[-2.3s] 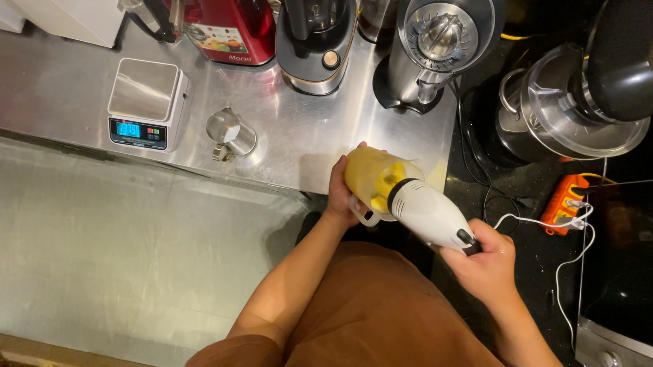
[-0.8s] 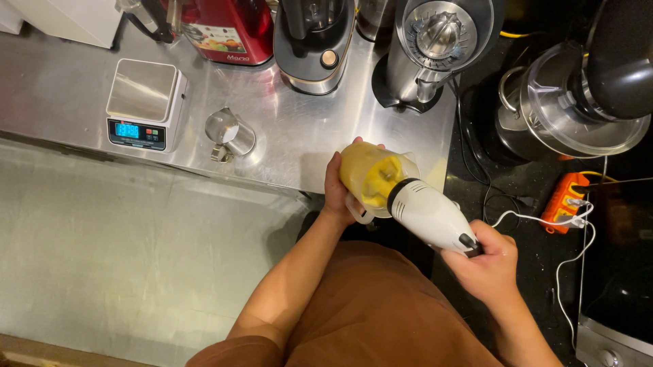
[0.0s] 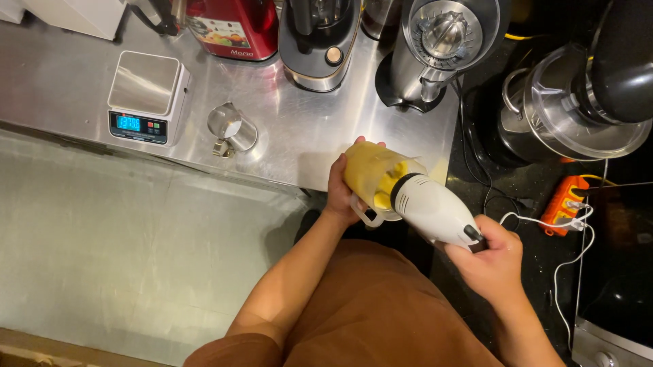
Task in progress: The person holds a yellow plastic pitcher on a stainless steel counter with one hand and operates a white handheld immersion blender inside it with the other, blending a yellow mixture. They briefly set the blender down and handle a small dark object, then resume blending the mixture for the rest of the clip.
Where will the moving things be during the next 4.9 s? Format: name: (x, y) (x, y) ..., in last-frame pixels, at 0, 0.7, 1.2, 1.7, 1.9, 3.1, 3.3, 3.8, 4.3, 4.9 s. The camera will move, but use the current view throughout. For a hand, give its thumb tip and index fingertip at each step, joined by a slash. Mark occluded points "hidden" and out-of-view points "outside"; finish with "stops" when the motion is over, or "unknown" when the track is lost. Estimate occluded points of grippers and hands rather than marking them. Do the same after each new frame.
white electric hand mixer: (436, 211) (440, 206) (436, 211) (435, 214) (435, 215) (456, 201) (461, 199) (453, 198) (448, 200) (446, 206)
left hand: (339, 152)/(364, 137) (348, 157)/(370, 141) (344, 152)/(366, 139) (339, 153)/(363, 139) (340, 154)/(362, 139) (356, 157)/(385, 155) (361, 160)/(393, 173) (362, 156)/(388, 152) (356, 159)/(375, 140) (346, 163)/(359, 125)
right hand: (453, 240)/(458, 237) (451, 233)/(456, 224) (450, 239)/(458, 236) (453, 243)/(459, 239) (448, 243)/(456, 240) (474, 224)/(474, 210) (483, 221)/(481, 208) (473, 225)/(477, 215) (467, 226)/(478, 220) (460, 235)/(471, 231)

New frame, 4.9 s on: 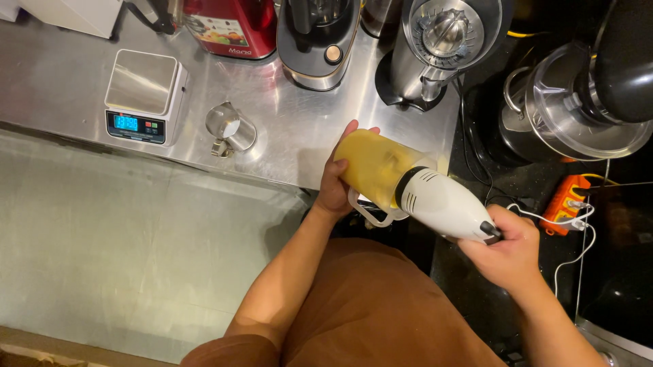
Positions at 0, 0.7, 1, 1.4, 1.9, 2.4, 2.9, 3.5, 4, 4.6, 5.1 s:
left hand: (344, 161)/(358, 123) (338, 158)/(356, 123) stops

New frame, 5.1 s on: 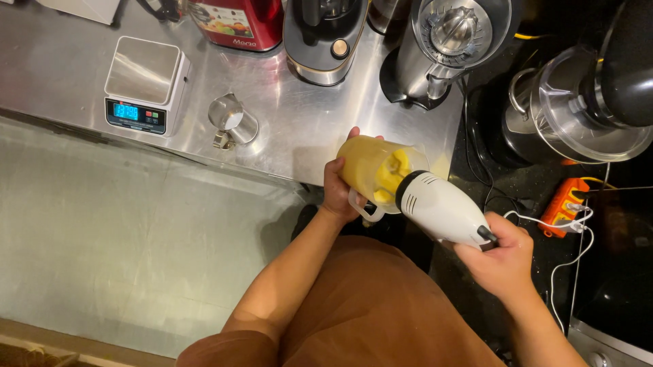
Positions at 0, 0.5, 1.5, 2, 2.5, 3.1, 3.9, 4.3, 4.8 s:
white electric hand mixer: (442, 209) (440, 210) (442, 209) (460, 207) (470, 201) (452, 205) (437, 213) stops
right hand: (457, 239)/(464, 232) (458, 242)/(467, 239) (456, 239)/(466, 235) (473, 231)/(476, 212) (478, 221)/(479, 206) (467, 234)/(468, 218) (456, 242)/(462, 236) (455, 243)/(464, 237) (455, 239)/(461, 231)

